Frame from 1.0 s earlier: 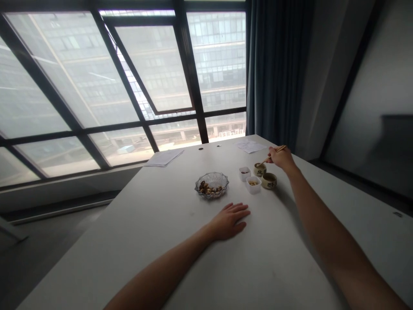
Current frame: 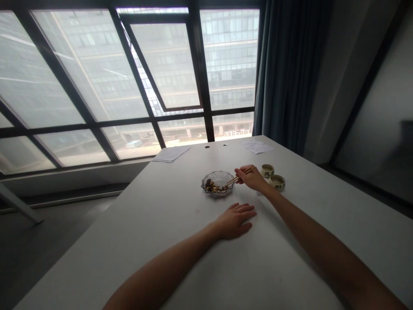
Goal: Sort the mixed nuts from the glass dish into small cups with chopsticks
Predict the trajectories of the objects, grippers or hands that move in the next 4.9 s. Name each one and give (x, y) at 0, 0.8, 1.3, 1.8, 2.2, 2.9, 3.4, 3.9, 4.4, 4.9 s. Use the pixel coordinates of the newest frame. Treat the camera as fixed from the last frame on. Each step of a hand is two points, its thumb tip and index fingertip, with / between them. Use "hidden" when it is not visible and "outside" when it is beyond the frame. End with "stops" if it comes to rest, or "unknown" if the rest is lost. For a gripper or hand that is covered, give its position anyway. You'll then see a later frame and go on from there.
wooden chopsticks: (240, 177) (250, 165) (290, 151) (284, 154) (252, 162) (234, 182) (234, 183) (236, 181) (278, 152) (282, 153)
small pale nut: hidden (230, 171) (268, 158) hidden hidden hidden hidden hidden hidden hidden
right hand: (233, 170)/(236, 177) (246, 155)/(247, 164) (288, 141)/(286, 149) (280, 146)/(280, 152) (247, 154)/(247, 161) (228, 176)/(231, 184) (229, 176)/(233, 186) (231, 173)/(234, 183) (273, 142)/(273, 151) (278, 143)/(279, 151)

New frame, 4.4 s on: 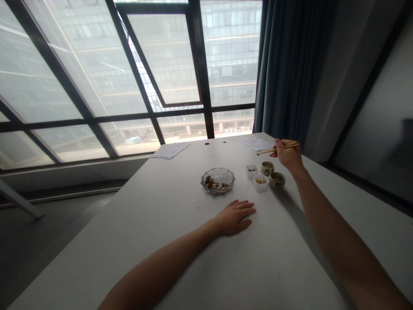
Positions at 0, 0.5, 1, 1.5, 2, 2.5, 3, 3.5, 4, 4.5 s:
wooden chopsticks: (278, 149) (282, 151) (236, 175) (235, 178) (258, 156) (285, 146) (269, 155) (239, 173) (236, 177) (264, 154)
small dark nut: hidden hidden hidden hidden (233, 162) (256, 152) hidden hidden hidden hidden
right hand: (273, 139)/(273, 148) (278, 140)/(279, 149) (231, 170)/(234, 177) (228, 174)/(231, 181) (254, 145)/(254, 154) (281, 134)/(280, 144) (263, 146)/(265, 153) (233, 167)/(237, 174) (232, 171)/(236, 180) (260, 145)/(259, 154)

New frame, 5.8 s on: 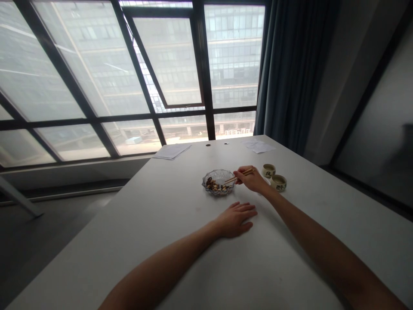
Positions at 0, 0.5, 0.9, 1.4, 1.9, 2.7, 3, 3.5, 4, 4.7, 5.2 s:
wooden chopsticks: (239, 177) (237, 180) (236, 180) (238, 178) (238, 180) (238, 179) (243, 173) (301, 144) (295, 159) (258, 162) (239, 178)
small tan nut: hidden hidden hidden hidden hidden hidden (225, 179) (266, 155) hidden hidden hidden
right hand: (233, 172)/(236, 179) (230, 176)/(234, 182) (230, 175)/(234, 182) (233, 175)/(235, 181) (233, 174)/(235, 182) (234, 173)/(236, 183) (240, 163)/(240, 174) (298, 131)/(292, 144) (287, 149)/(290, 155) (252, 154)/(253, 162) (234, 173)/(238, 180)

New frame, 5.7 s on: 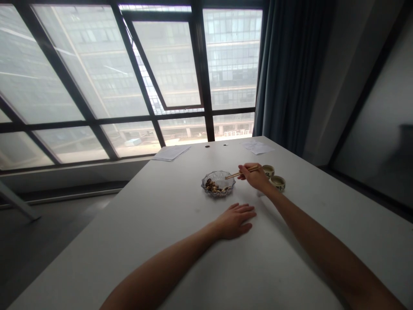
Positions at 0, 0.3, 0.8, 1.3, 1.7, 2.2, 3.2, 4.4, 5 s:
wooden chopsticks: (242, 173) (276, 151) (284, 157) (284, 158) (285, 155) (241, 174) (256, 161) (235, 181) (235, 182)
small pale nut: (226, 178) (249, 156) hidden hidden hidden hidden hidden hidden hidden
right hand: (239, 165)/(241, 174) (272, 141)/(272, 149) (280, 149)/(281, 155) (279, 151)/(280, 156) (281, 147)/(281, 153) (236, 168)/(239, 175) (254, 152)/(253, 161) (229, 177)/(232, 184) (230, 178)/(232, 185)

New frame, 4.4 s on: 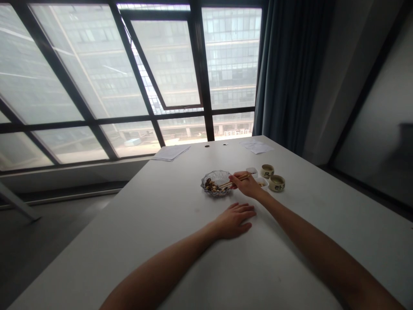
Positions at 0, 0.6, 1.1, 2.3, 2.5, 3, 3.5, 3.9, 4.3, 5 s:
wooden chopsticks: (235, 181) (235, 181) (239, 176) (281, 152) (258, 160) (234, 182) (233, 184) (244, 171) (295, 157) (271, 155)
small tan nut: hidden hidden hidden hidden hidden hidden hidden (226, 176) (273, 175) hidden
right hand: (229, 176)/(231, 183) (230, 178)/(231, 184) (236, 167)/(236, 175) (273, 145)/(276, 152) (252, 153)/(253, 160) (229, 180)/(233, 186) (228, 179)/(232, 187) (239, 163)/(240, 172) (287, 146)/(289, 154) (262, 148)/(263, 155)

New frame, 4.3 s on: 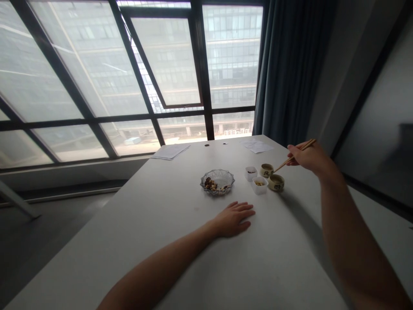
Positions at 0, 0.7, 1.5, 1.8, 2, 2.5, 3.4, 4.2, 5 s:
wooden chopsticks: (294, 157) (270, 154) (231, 183) (236, 178) (249, 165) (280, 159) (251, 164) (232, 183) (236, 178)
yellowish nut: hidden hidden hidden (218, 182) (227, 171) (265, 174) hidden hidden hidden
right hand: (286, 146)/(289, 154) (261, 147)/(263, 155) (228, 174)/(228, 182) (232, 168)/(233, 177) (245, 155)/(246, 164) (269, 153)/(273, 159) (244, 159)/(246, 166) (228, 180)/(228, 186) (233, 171)/(234, 179)

